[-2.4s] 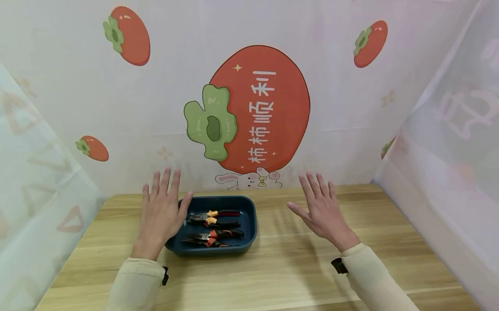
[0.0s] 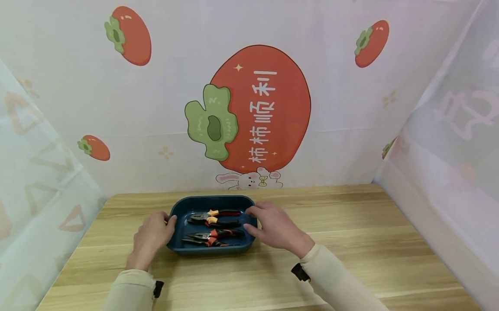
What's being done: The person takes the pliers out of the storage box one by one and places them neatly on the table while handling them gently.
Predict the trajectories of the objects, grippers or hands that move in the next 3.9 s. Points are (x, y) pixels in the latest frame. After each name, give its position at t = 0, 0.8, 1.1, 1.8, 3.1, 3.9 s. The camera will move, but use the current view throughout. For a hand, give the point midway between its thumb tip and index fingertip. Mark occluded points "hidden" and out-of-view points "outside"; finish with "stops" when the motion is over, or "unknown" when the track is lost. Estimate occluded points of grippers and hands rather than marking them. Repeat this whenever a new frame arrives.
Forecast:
right hand: (241, 223) (221, 227) (216, 230) (213, 238) (218, 242) (217, 241)

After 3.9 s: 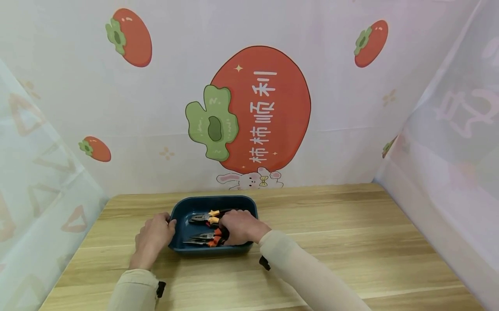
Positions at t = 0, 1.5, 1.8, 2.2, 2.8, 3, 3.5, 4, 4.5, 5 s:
black and orange needle-nose pliers: (218, 235) (228, 219) (234, 214) (243, 208) (260, 204) (264, 204) (273, 204) (280, 205) (284, 207) (285, 208)
right hand: (218, 241) (227, 224) (234, 220) (243, 214) (260, 211) (264, 210) (273, 211) (281, 211) (284, 213) (283, 216)

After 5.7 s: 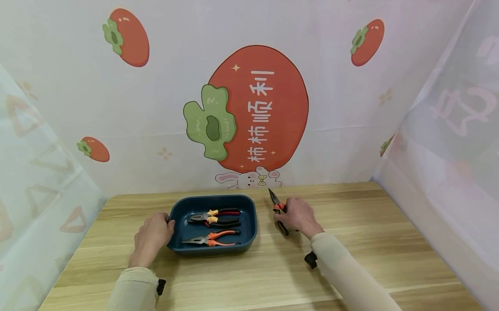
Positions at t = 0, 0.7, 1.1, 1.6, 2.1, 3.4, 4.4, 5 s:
right hand: (278, 216) (276, 217) (275, 217) (275, 218) (275, 218) (275, 211) (253, 207) (232, 204)

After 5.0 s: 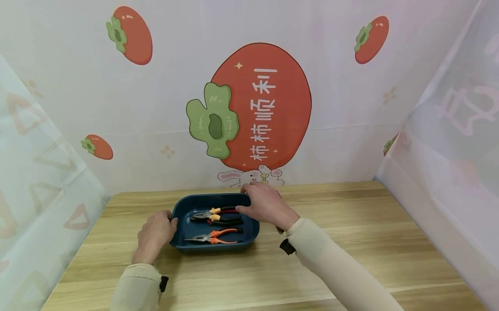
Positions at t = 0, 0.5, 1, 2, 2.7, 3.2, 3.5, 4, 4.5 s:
right hand: (234, 203) (223, 206) (217, 210) (213, 217) (213, 220) (214, 218) (215, 217) (215, 212) (214, 210)

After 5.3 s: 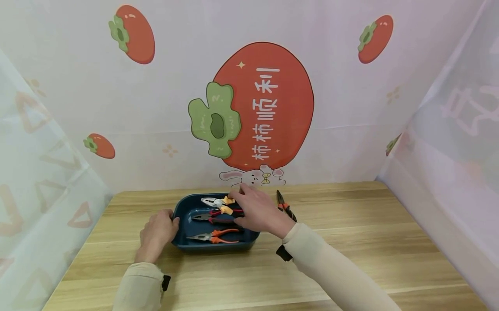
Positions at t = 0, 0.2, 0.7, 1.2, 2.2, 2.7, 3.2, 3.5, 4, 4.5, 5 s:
yellow and black combination pliers: (229, 206) (235, 206) (250, 207) (264, 205) (298, 204) (304, 205) stops
right hand: (227, 211) (232, 212) (247, 213) (261, 211) (296, 210) (302, 212) (307, 211) (307, 211) (305, 211) (305, 212) (304, 216)

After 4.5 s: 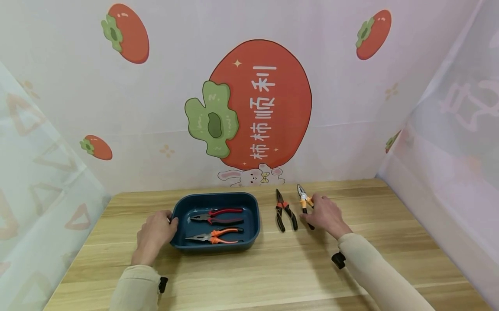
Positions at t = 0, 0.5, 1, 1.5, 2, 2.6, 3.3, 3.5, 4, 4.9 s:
right hand: (304, 211) (303, 215) (303, 216) (302, 218) (302, 219) (303, 218) (300, 212) (297, 211) (287, 205) (259, 205)

